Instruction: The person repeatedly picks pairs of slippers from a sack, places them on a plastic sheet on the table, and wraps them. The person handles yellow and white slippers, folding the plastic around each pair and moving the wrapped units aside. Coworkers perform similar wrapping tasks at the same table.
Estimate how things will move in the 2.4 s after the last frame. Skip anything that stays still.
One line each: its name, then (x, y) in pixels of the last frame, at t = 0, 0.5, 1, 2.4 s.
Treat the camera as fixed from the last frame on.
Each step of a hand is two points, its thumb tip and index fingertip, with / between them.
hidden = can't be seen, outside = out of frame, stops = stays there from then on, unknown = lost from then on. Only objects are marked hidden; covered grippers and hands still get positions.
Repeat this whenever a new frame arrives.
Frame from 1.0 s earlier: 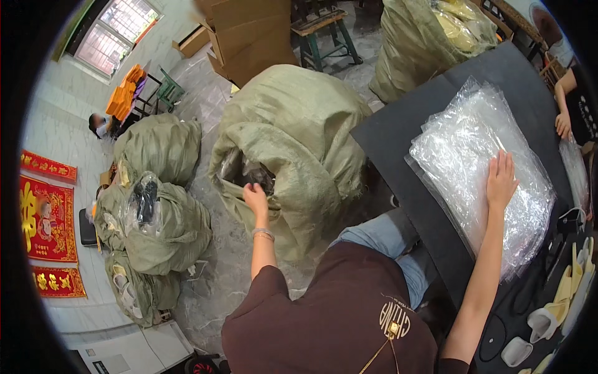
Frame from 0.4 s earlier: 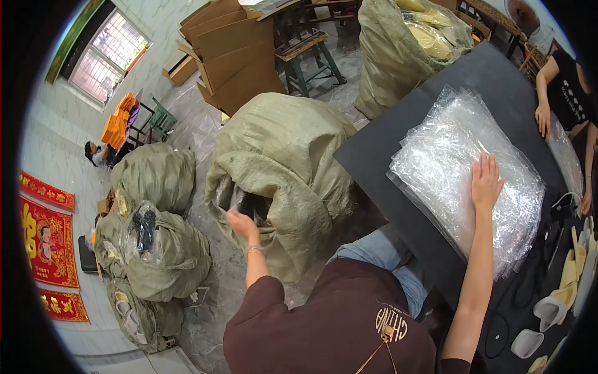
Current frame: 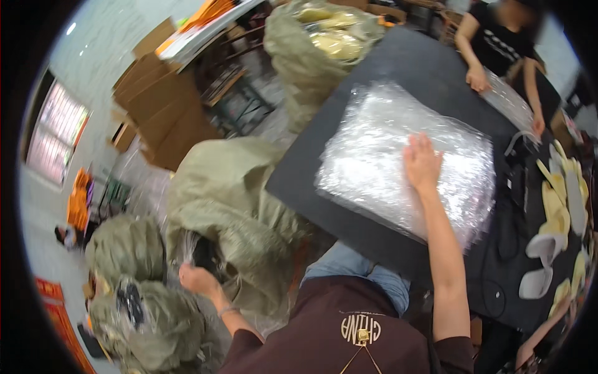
black slippers in clear plastic bag: (201, 252) (136, 176) (411, 138) (419, 153)
left hand: (187, 268)/(186, 265) (138, 269)/(133, 258) (406, 191)/(414, 188) (355, 176)/(344, 174)

